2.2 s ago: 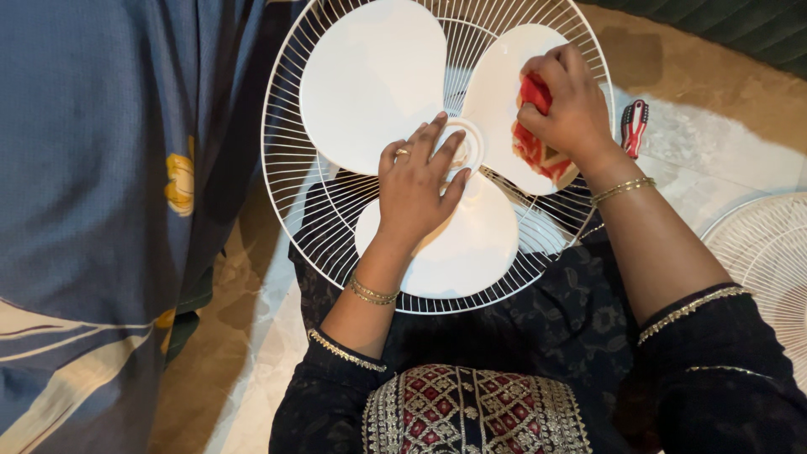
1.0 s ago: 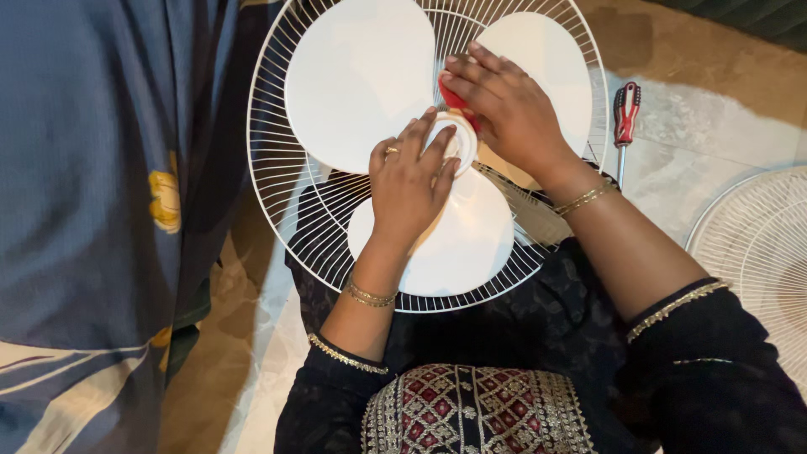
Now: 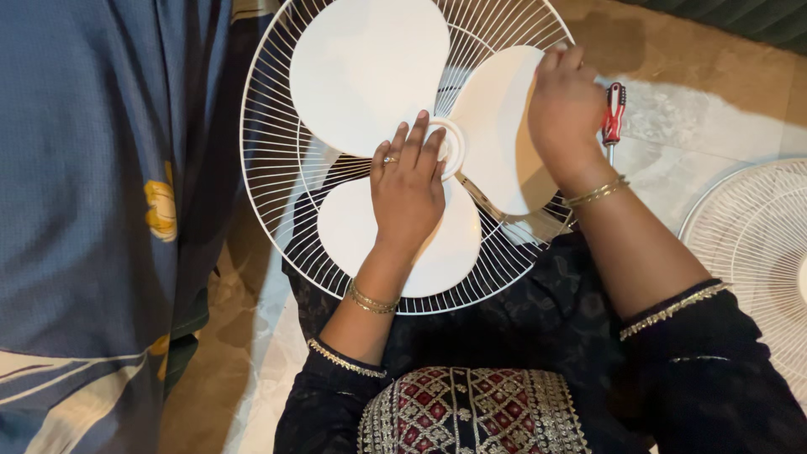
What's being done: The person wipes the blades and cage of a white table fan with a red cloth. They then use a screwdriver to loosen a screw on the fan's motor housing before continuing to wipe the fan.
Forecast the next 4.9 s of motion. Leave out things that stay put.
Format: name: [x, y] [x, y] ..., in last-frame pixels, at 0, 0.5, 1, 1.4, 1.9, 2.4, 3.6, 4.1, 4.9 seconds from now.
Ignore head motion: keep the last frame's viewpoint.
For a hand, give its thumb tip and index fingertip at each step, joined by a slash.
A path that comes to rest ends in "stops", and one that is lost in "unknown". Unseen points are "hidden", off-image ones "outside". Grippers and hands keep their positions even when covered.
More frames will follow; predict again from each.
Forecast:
red patterned cloth: [526, 133] [556, 194] [525, 172] [531, 173] [507, 201] [469, 211] [477, 250] [522, 222] [549, 252]
left hand: [439, 163]/[439, 130] [439, 161]/[430, 131] [433, 167]/[427, 140] [432, 169]/[414, 122] [434, 170]/[410, 124] [431, 169]/[402, 123] [427, 274]/[403, 231] [433, 298]/[422, 245] [448, 267]/[419, 205]
right hand: [554, 85]/[566, 59] [547, 170]/[536, 164] [517, 161]/[529, 138] [497, 194]/[493, 176] [506, 186]/[500, 174] [472, 204]/[470, 193] [462, 241]/[461, 222] [518, 201]/[532, 187] [558, 247]/[567, 233]

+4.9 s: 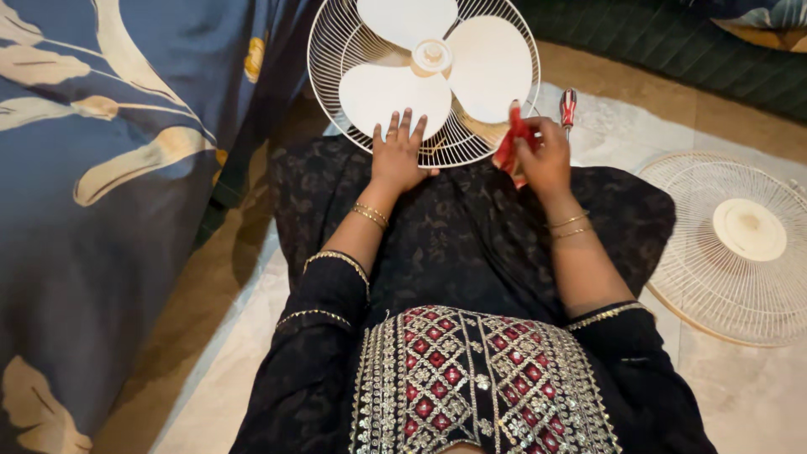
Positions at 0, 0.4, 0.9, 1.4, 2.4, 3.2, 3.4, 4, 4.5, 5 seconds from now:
white table fan: [432, 59] [437, 54] [426, 52] [428, 49] [421, 34] [421, 96] [419, 107] [422, 105] [424, 89] [445, 83]
red patterned cloth: [513, 144] [576, 167] [587, 245] [664, 167] [542, 170] [517, 168] [516, 168] [538, 141] [523, 129] [559, 129]
left hand: [438, 174]/[424, 114] [456, 162]/[438, 102] [443, 162]/[423, 103] [445, 157]/[426, 99] [459, 141]/[469, 131] [472, 188]/[484, 173] [509, 144]/[534, 135] [420, 48]/[413, 11] [300, 75]/[297, 79] [293, 86]/[315, 74]
right hand: [519, 139]/[525, 126] [590, 156]/[604, 152] [558, 217]/[573, 236] [632, 146]/[640, 146] [540, 140]/[544, 138] [512, 137]/[511, 132] [510, 138]/[510, 132] [548, 100]/[543, 100] [515, 107]/[509, 94] [565, 109]/[564, 92]

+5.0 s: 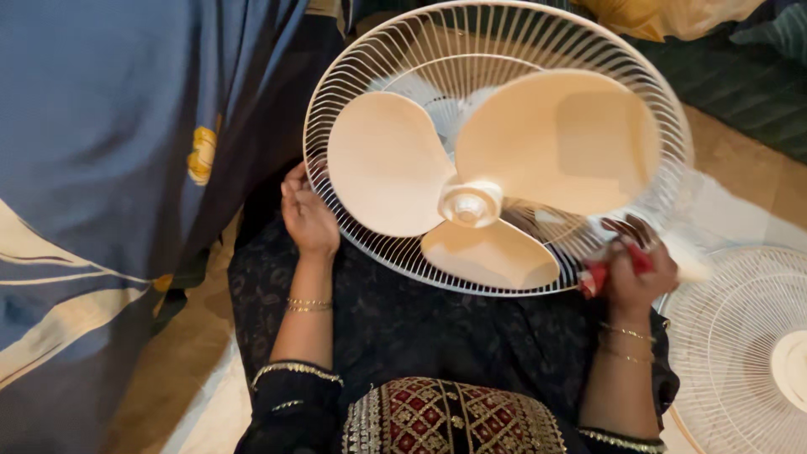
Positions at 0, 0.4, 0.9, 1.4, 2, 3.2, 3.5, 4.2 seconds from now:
white table fan: [473, 195] [486, 184] [462, 247] [453, 229] [483, 201] [471, 190] [473, 195] [502, 202]
red patterned cloth: [612, 267] [612, 312] hidden hidden hidden [575, 268] [589, 247] [529, 283]
left hand: [280, 186]/[309, 162] [311, 157]/[328, 139] [314, 160]/[337, 149] [306, 182]/[329, 178] [348, 180]/[368, 177] [359, 175]/[359, 179] [364, 183]/[359, 189] [392, 216]/[380, 193]
right hand: [625, 245]/[627, 219] [607, 274]/[616, 269] [555, 333]/[571, 322] [566, 298]/[572, 271] [586, 243]/[595, 216] [566, 240]/[575, 220] [595, 211]/[605, 208] [521, 258]/[544, 230]

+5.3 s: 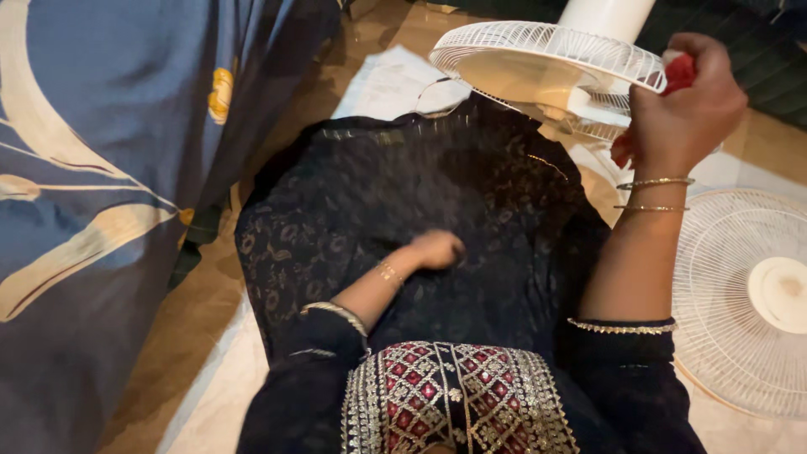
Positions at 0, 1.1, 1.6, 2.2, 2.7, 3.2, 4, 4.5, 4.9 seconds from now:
white table fan: [580, 66] [563, 68] [542, 69] [572, 97] [579, 103] [568, 95] [480, 126] [479, 117] [475, 128]
red patterned cloth: [672, 78] [708, 52] [666, 57] [688, 62] [707, 66] [652, 106] [491, 209] [488, 199] [479, 207]
left hand: [447, 259]/[452, 243] [494, 207]/[485, 177] [481, 197]/[484, 197] [463, 225]/[463, 224] [458, 280]/[451, 271] [457, 251]/[461, 242] [347, 157]/[377, 142] [450, 274]/[448, 273] [446, 275]/[441, 278]
right hand: [655, 86]/[675, 48] [613, 25]/[620, 37] [577, 27]/[580, 30] [688, 42]/[723, 38] [710, 51]/[705, 54] [651, 100]/[652, 86] [438, 210]/[429, 187] [436, 199]/[429, 175] [426, 207]/[422, 184]

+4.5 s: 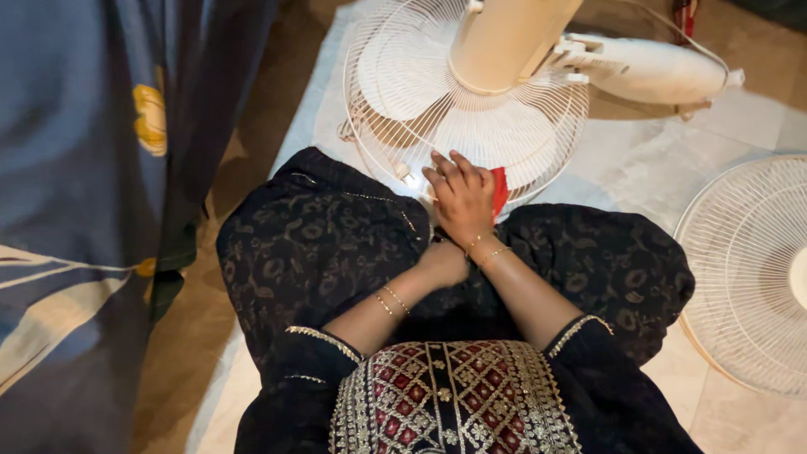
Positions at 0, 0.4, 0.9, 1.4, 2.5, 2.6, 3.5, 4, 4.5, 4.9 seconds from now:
white table fan: [482, 86] [477, 96] [483, 98] [479, 92] [477, 79] [477, 79] [480, 99] [469, 100] [464, 89] [469, 98]
red patterned cloth: [498, 190] [488, 193] [487, 193] [664, 166] [641, 148] [640, 148] [569, 166] [518, 178] [517, 133] [451, 154]
red-handled screwdriver: [685, 21] [685, 21] [685, 21] [685, 21] [685, 21] [714, 18] [715, 163] [691, 174] stops
left hand: [462, 262]/[460, 259] [457, 261]/[453, 262] [459, 259]/[459, 255] [418, 129]/[410, 99] [414, 110]/[394, 80] [414, 111]/[394, 81] [420, 124]/[398, 93] [421, 177]/[400, 140] [427, 165]/[389, 130] [419, 159]/[386, 116]
right hand: [437, 193]/[426, 169] [427, 198]/[420, 175] [434, 198]/[425, 181] [696, 128]/[704, 123] [694, 113]/[698, 119] [691, 113]/[699, 118] [610, 201]/[623, 198] [516, 149]/[530, 137] [485, 143]/[523, 109] [439, 194]/[424, 163]

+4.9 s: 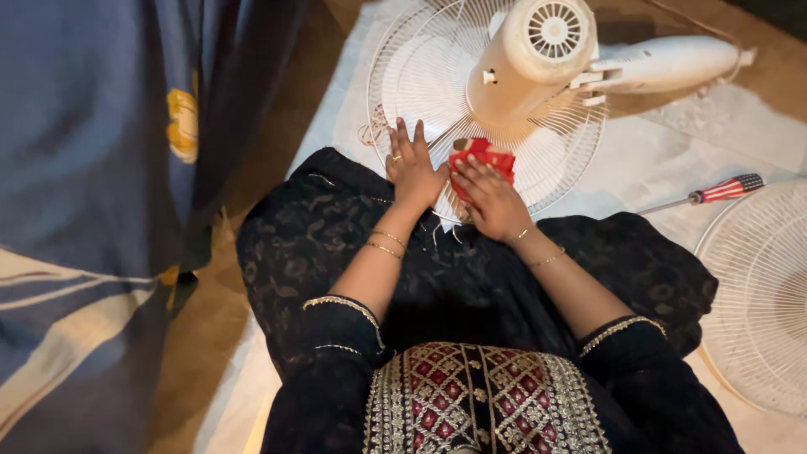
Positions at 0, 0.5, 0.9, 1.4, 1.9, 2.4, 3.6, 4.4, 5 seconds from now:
white table fan: [501, 107] [504, 108] [503, 104] [505, 107] [501, 102] [504, 101] [507, 137] [492, 140] [492, 129]
red patterned cloth: [482, 164] [474, 142] [482, 133] [447, 224] [495, 148] [547, 159] [609, 147] [600, 133] [501, 74]
left hand: [446, 166]/[416, 121] [433, 152]/[413, 120] [438, 150]/[410, 117] [443, 148]/[410, 119] [445, 149]/[410, 120] [441, 145]/[400, 117] [400, 167]/[380, 142] [480, 168]/[442, 105] [511, 164]/[464, 101]
right hand: [466, 203]/[454, 171] [451, 176]/[453, 142] [487, 156]/[481, 132] [453, 238]/[447, 221] [507, 163]/[501, 144] [558, 165]/[562, 152] [601, 181]/[628, 146] [571, 146]/[601, 90] [494, 89]/[531, 40]

